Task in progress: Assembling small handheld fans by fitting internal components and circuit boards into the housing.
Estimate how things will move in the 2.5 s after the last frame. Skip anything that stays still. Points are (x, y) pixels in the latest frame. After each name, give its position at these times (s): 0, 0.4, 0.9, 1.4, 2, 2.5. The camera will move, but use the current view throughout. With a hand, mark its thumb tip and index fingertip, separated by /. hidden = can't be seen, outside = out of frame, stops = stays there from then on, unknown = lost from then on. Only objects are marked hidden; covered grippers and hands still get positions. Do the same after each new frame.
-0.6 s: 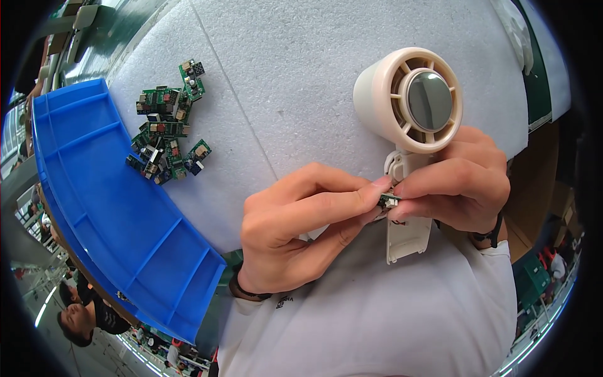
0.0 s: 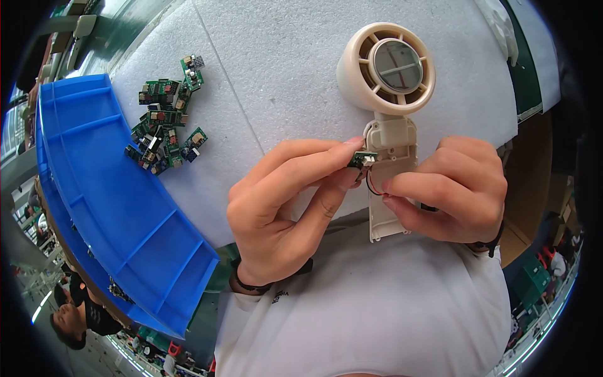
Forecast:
right hand: (396, 195)/(401, 185) (432, 174)/(440, 164) (395, 208)/(373, 201) (386, 210)/(361, 204) (391, 163)/(399, 149) (393, 156)/(395, 147)

